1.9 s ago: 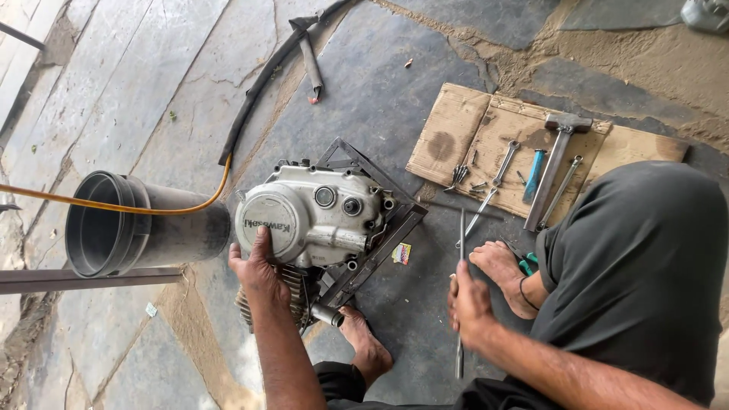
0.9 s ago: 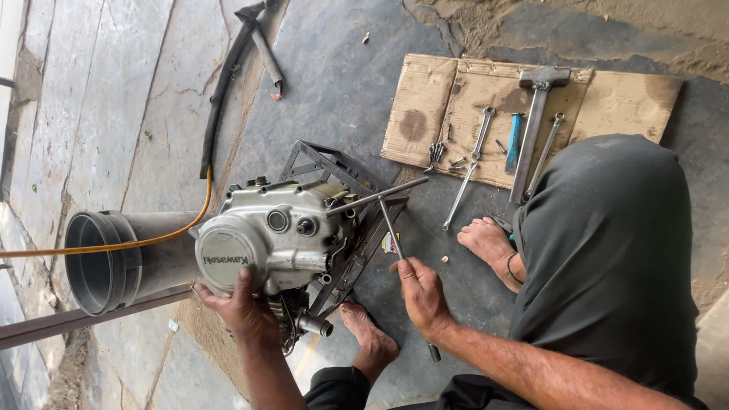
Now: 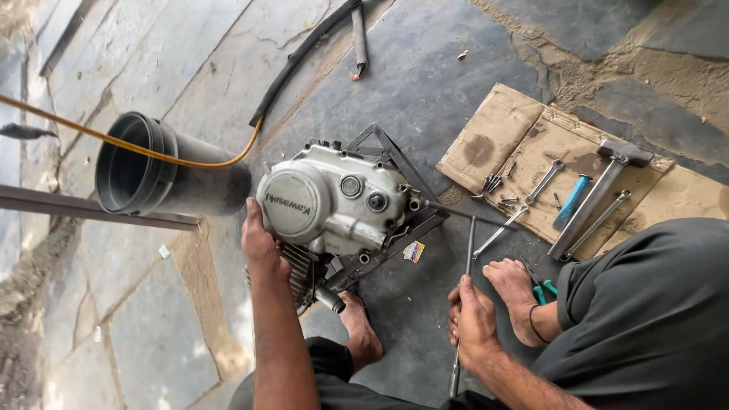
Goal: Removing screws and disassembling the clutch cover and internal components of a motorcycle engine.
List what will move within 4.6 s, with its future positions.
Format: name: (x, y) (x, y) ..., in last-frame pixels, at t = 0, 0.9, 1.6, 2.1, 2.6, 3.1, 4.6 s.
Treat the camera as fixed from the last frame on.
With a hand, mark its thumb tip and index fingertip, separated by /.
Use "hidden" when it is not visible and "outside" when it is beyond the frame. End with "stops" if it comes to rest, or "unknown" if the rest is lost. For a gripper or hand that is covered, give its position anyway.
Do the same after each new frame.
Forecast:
steel T-handle socket wrench: (467, 282) (437, 314) (439, 307) (440, 308) (452, 312) (484, 323) (531, 250)
left hand: (249, 201)/(270, 193) (265, 193)/(261, 188) (247, 199)/(264, 186) (226, 210)/(263, 186) (204, 225)/(236, 211) (167, 280)/(195, 247) (286, 215)/(282, 194)
right hand: (467, 278)/(453, 300) (445, 306)/(438, 338) (443, 300)/(436, 331) (445, 306)/(442, 337) (451, 294)/(449, 322) (462, 301)/(469, 333) (533, 244)/(528, 275)

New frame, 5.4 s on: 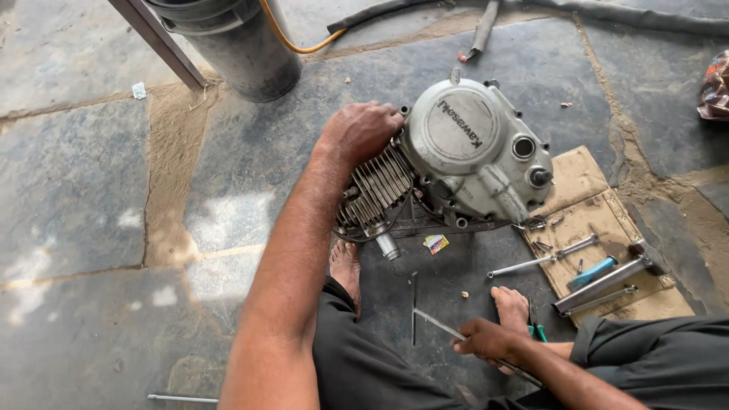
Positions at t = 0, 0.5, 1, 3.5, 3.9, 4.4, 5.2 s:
steel T-handle socket wrench: (467, 339) (470, 310) (473, 313) hidden (473, 309) (466, 285) (462, 282)
left hand: (389, 125)/(393, 124) (398, 132)/(402, 121) (393, 133)/(401, 117) (387, 146)/(388, 141) (375, 133)/(378, 122) (386, 119)/(361, 94) (437, 124)/(402, 115)
right hand: (455, 349)/(456, 351) (468, 305)/(475, 310) (475, 307)/(478, 307) unknown

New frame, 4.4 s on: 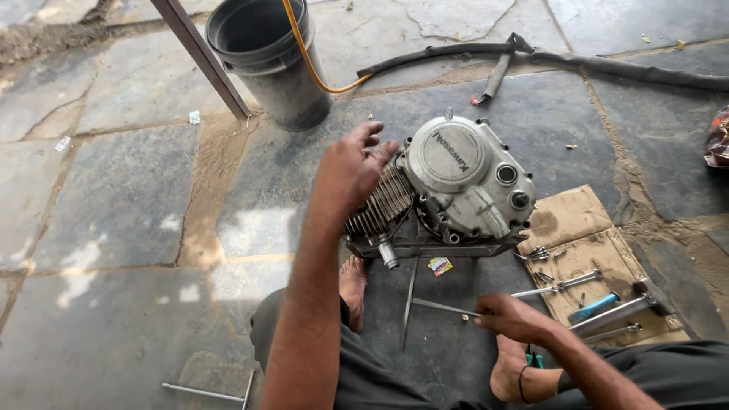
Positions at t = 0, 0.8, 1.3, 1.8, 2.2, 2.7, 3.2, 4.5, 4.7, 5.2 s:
steel T-handle socket wrench: (473, 314) (469, 310) (469, 301) (477, 284) (474, 299) (489, 310) (489, 330) (480, 327) (483, 332) (470, 337)
left hand: (396, 148)/(379, 128) (443, 157)/(416, 149) (441, 145)/(420, 152) (436, 139)/(430, 153) (432, 122)/(416, 142) (457, 143)/(420, 144) (447, 132)/(413, 155) (436, 131)/(410, 152) stops
right hand: (478, 320)/(483, 322) (465, 313)/(472, 319) (467, 301)/(472, 305) (472, 289)/(479, 290) (472, 299)/(477, 302) (483, 312)/(496, 318) (484, 330)/(493, 346) (490, 316)/(473, 308) (493, 317)/(477, 308) (474, 330)/(458, 324)

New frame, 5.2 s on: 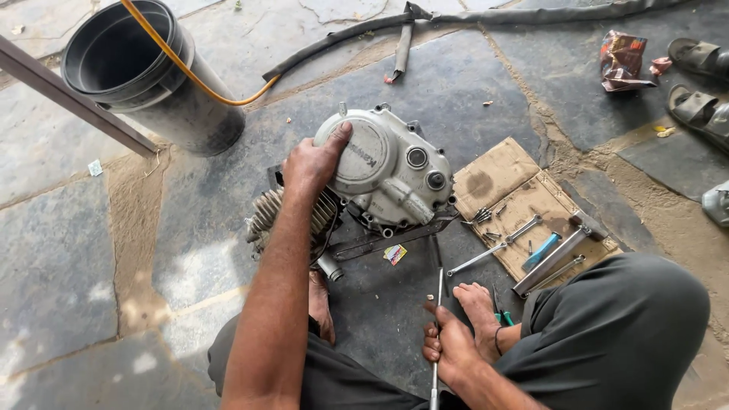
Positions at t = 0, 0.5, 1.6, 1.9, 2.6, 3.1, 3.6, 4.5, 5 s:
left hand: (344, 128)/(323, 151) (343, 127)/(312, 141) stops

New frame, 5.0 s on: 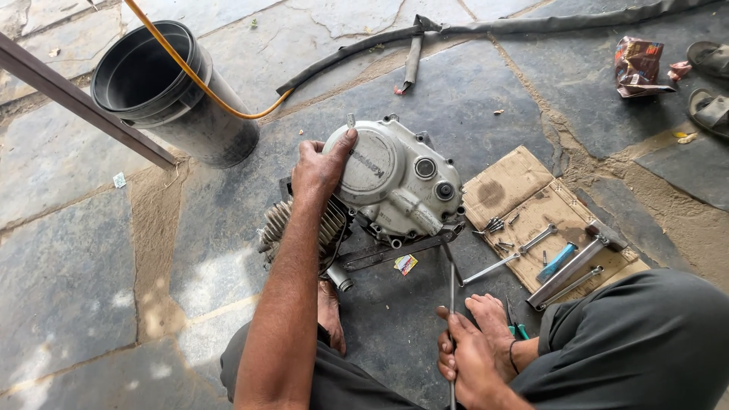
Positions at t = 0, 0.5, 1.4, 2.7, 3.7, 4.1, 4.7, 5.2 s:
right hand: (456, 317)/(439, 316) (454, 316)/(437, 312) (452, 316)/(434, 312) (455, 320)/(438, 318) (461, 313)/(445, 309) (459, 317)/(444, 312) (445, 312)/(440, 313) (439, 325)/(438, 328)

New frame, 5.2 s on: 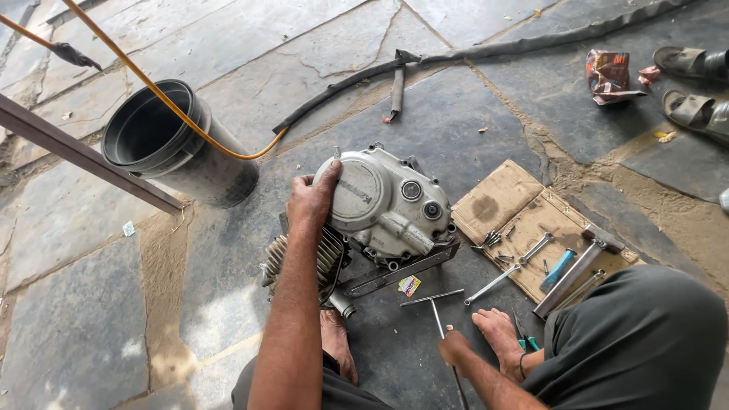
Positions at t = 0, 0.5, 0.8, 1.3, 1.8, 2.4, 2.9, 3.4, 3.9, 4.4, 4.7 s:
silver Kawasaki clutch cover: (383, 205) (383, 205) (383, 205) (376, 203) (376, 203) (373, 205) (368, 187) (422, 154) (447, 190) (445, 239) (414, 296)
left hand: (335, 162)/(315, 180) (340, 164)/(318, 181) (339, 168)/(318, 183) (332, 168)/(330, 191) (334, 169)/(329, 193) (333, 168)/(332, 192) (317, 151)/(327, 173) (338, 162)/(338, 130) (341, 199)/(364, 179) (245, 251)/(281, 186) (270, 274)/(299, 206)
right hand: (444, 342)/(444, 346) (489, 196)/(477, 205) (456, 203)/(446, 215) (439, 190)/(436, 201) (441, 195)/(434, 202) (434, 200)/(436, 206) (453, 179)/(449, 182) (534, 146)/(525, 151) (562, 179)/(560, 152) (532, 300)/(575, 234) (530, 376)/(539, 362)

